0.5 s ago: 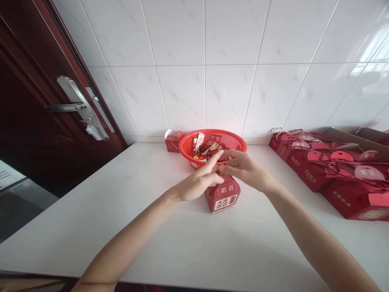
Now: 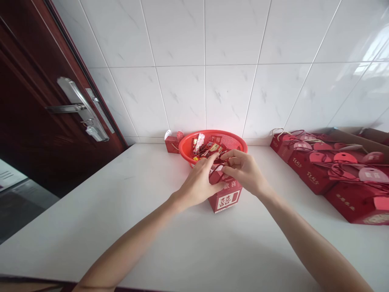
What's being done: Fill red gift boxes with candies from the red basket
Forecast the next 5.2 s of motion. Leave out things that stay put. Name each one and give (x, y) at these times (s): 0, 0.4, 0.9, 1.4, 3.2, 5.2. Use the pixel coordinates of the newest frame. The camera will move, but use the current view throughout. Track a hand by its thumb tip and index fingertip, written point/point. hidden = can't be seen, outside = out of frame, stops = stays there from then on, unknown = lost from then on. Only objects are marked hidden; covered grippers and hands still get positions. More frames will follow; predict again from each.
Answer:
red gift box with cord handles: (225, 191) (233, 190) (233, 193) (276, 179) hidden hidden
left hand: (226, 183)/(221, 154) (232, 183)/(226, 166) (231, 185)/(230, 182) (233, 205)/(236, 191) (224, 208)/(230, 212) unknown
right hand: (223, 169)/(221, 162) (228, 168)/(226, 162) (229, 172)/(225, 163) (291, 164)/(284, 157) (253, 195)/(251, 200) outside

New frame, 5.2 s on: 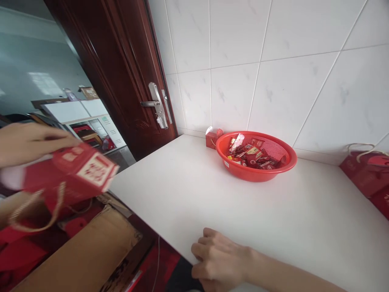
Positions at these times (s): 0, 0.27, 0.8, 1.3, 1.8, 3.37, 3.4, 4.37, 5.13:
red gift box with cord handles: hidden (181, 160) (226, 189) (224, 186) (217, 183) (228, 186) stops
red and white snack packet with bunched candies: (237, 143) (237, 143) (237, 143) (237, 143) (237, 143) (238, 139) (238, 140) (269, 143) (268, 144)
right hand: (200, 282)/(204, 278) (198, 281)/(200, 276) (193, 268)/(202, 268) (235, 182)/(230, 182) (223, 191)/(216, 182) (262, 159)/(264, 168) (262, 159)/(265, 168) (271, 144)/(267, 147) (268, 145)/(266, 150)

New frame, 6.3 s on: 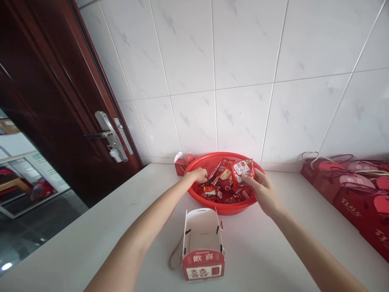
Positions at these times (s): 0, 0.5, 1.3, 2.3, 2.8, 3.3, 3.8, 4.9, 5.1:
left hand: (210, 182)/(206, 182) (207, 186)/(206, 182) (222, 172)/(219, 163) (237, 173)/(237, 166) (224, 166)/(228, 168) (211, 182)/(217, 179) (213, 182)/(213, 181) (216, 168)/(214, 165) (217, 170)/(215, 167)

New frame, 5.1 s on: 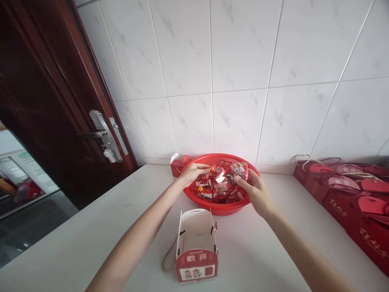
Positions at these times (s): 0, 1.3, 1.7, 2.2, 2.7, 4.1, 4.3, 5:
red gift box with cord handles: (197, 247) (197, 247) (197, 247) (197, 247) (197, 247) (202, 248) (217, 257) (219, 257)
red and white snack packet with bunched candies: (238, 172) (239, 172) (239, 172) (239, 173) (240, 173) (239, 175) (220, 199) (227, 220)
small red wrapped candy: hidden (218, 174) (221, 173) (226, 181) (223, 183) (209, 251) stops
left hand: (213, 172)/(211, 168) (222, 175)/(220, 175) (221, 178)/(221, 169) (221, 186)/(226, 189) (214, 192)/(221, 199) (200, 230)/(193, 239) (212, 258)/(215, 240) (216, 280)/(223, 222)
right hand: (235, 175)/(233, 169) (236, 175)/(235, 169) (236, 176)/(234, 169) (236, 176)/(235, 170) (236, 176)/(235, 171) (235, 178)/(234, 171) (222, 208)/(214, 189) (225, 228)/(222, 217)

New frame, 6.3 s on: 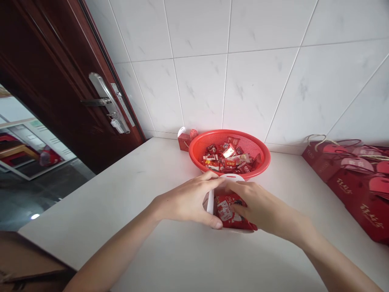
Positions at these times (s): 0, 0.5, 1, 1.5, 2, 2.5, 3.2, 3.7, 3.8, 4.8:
left hand: (222, 228)/(234, 182) (223, 227)/(233, 181) (223, 227)/(236, 177) (226, 204)/(230, 176) (236, 223)/(238, 182) (228, 201)/(229, 175) (223, 199)/(225, 192) (224, 200)/(224, 191) (224, 200)/(226, 189) (232, 193)/(243, 168)
right hand: (236, 202)/(218, 198) (235, 202)/(220, 208) (248, 200)/(233, 201) (244, 198)/(234, 199) (236, 212)/(234, 212) (243, 201)/(242, 198) (243, 206)/(240, 206) (247, 190)/(246, 184) (249, 185)/(246, 179) (229, 185)/(229, 179)

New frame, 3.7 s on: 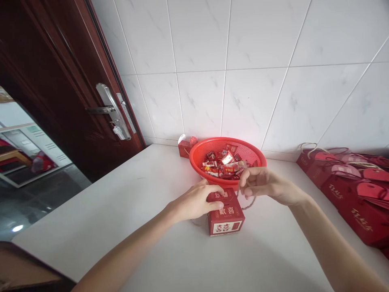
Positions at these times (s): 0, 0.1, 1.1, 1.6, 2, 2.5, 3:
red gift box with cord handles: (226, 213) (226, 213) (233, 210) (237, 213) (239, 217) stops
left hand: (224, 205)/(224, 196) (224, 205)/(225, 195) (232, 196)/(241, 173) (238, 204)/(235, 174) (236, 206)/(233, 200) (238, 208)/(235, 202) (239, 206)/(236, 202)
right hand: (245, 194)/(244, 188) (247, 189)/(244, 184) (229, 189)/(228, 184) (235, 185)/(231, 178) (234, 188)/(233, 179) (231, 191)/(230, 188) (232, 193)/(229, 189)

